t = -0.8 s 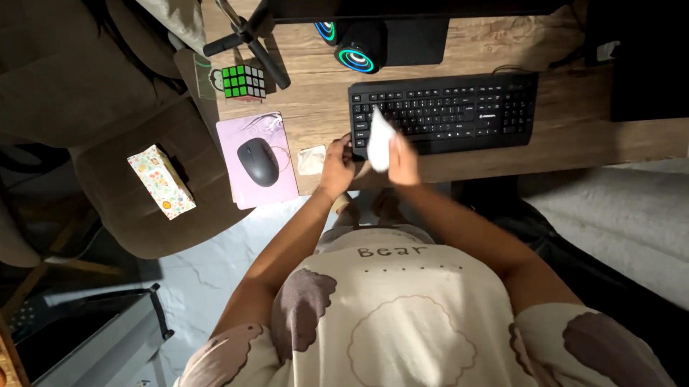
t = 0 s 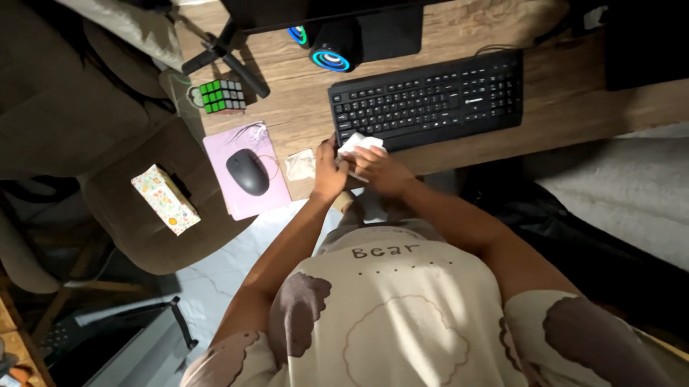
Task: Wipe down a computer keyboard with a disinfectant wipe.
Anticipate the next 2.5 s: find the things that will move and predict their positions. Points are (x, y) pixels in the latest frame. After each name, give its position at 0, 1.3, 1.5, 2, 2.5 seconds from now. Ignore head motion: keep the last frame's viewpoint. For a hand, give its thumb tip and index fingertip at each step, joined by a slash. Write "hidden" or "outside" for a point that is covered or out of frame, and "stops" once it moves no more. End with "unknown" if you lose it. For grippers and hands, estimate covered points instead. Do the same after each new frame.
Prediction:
white disinfectant wipe: (360, 145) (438, 179) (437, 178) (434, 165) (404, 158)
left hand: (342, 161)/(334, 135) (415, 166)/(417, 163) (428, 163)/(428, 156) (424, 166)/(422, 158) (371, 162)/(358, 134)
right hand: (365, 177)/(351, 165) (446, 164)/(436, 156) (434, 172)/(429, 162) (438, 171)/(426, 157) (420, 171)/(398, 155)

